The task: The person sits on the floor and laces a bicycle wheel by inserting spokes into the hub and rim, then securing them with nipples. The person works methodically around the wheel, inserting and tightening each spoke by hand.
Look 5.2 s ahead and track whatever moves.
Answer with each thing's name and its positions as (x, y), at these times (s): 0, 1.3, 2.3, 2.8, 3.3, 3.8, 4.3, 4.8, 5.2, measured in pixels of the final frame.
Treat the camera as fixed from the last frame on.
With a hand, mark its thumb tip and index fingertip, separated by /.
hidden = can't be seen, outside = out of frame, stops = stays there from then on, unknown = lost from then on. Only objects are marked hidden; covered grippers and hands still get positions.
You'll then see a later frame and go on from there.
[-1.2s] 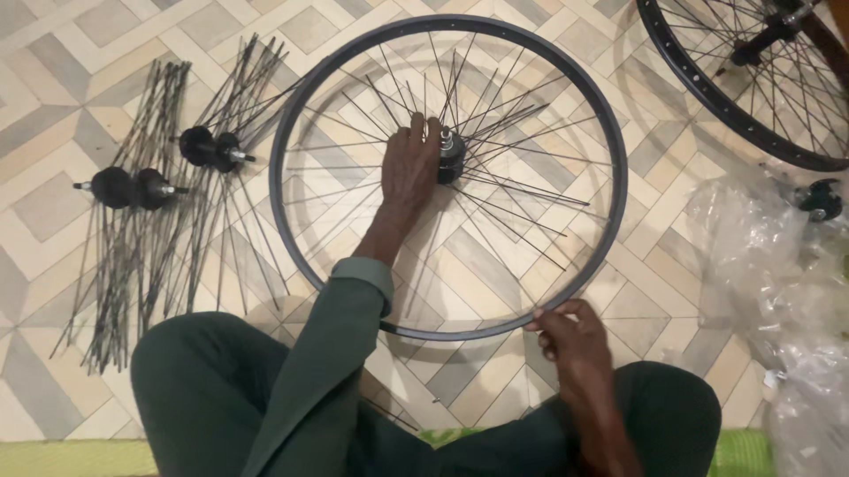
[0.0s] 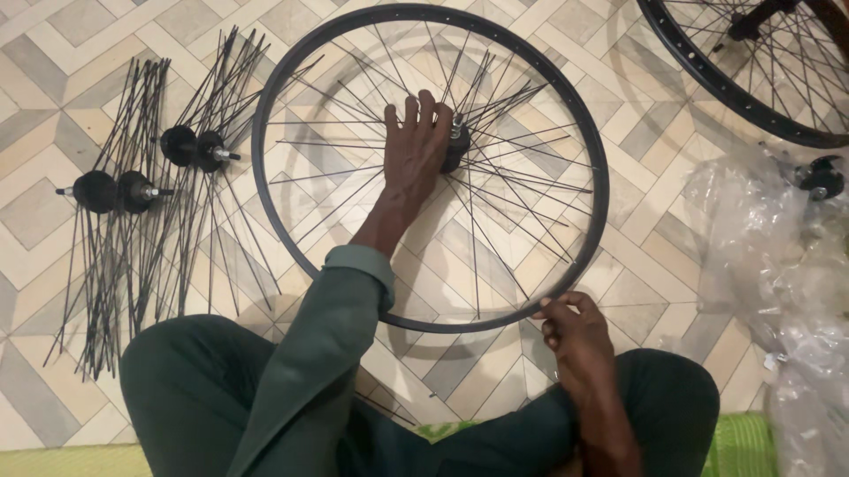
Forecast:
black bicycle wheel with hub and partly laced spokes: (434, 164) (437, 170) (438, 168) (440, 169) (434, 166) (433, 166) (422, 168) (421, 164) (416, 161)
thin black spoke: hidden hidden hidden hidden (362, 214) (376, 218) (466, 235) (489, 225) (491, 213)
left hand: (427, 141)/(437, 107) (406, 182)/(395, 157) (402, 134)/(397, 107) (408, 177)/(406, 130) (399, 195)/(399, 187) (398, 198)/(397, 196) (471, 203)/(465, 196) (491, 244)/(506, 204) (490, 219)/(487, 208)
right hand: (545, 303)/(551, 299) (547, 287)/(557, 281) (545, 288)/(554, 284) (571, 298)/(571, 285) (597, 305)/(589, 293) (578, 277)/(565, 281) (549, 283)/(543, 289) (541, 291)/(536, 300) (552, 287)/(543, 289)

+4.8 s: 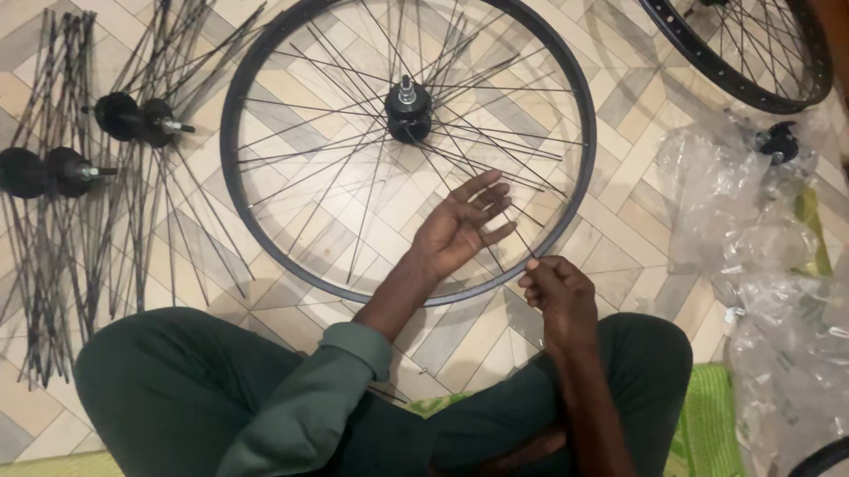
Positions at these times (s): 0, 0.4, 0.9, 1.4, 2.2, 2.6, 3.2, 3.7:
black bicycle wheel with hub and partly laced spokes: (409, 135) (402, 132) (405, 132) (398, 126) (394, 126) (395, 126) (405, 126) (403, 127)
thin black spoke: (483, 199) (482, 186) (481, 184) (486, 183) (479, 176) (481, 178) stops
small silver spoke nipple: hidden hidden hidden (563, 250) (546, 241) (550, 241) (556, 242) (558, 239)
left hand: (485, 218)/(499, 176) (482, 193)/(478, 181) (484, 215)/(521, 180) (544, 229)/(543, 218) (536, 218)/(538, 212) (534, 222)/(537, 216) (545, 218)/(546, 214) (547, 225)/(551, 209)
right hand: (535, 263)/(530, 272) (544, 258)/(536, 261) (553, 243)/(545, 248) (566, 250)/(558, 237) (548, 243)/(554, 238) (550, 242)/(559, 233) (558, 237)/(557, 234) (557, 238)/(564, 231)

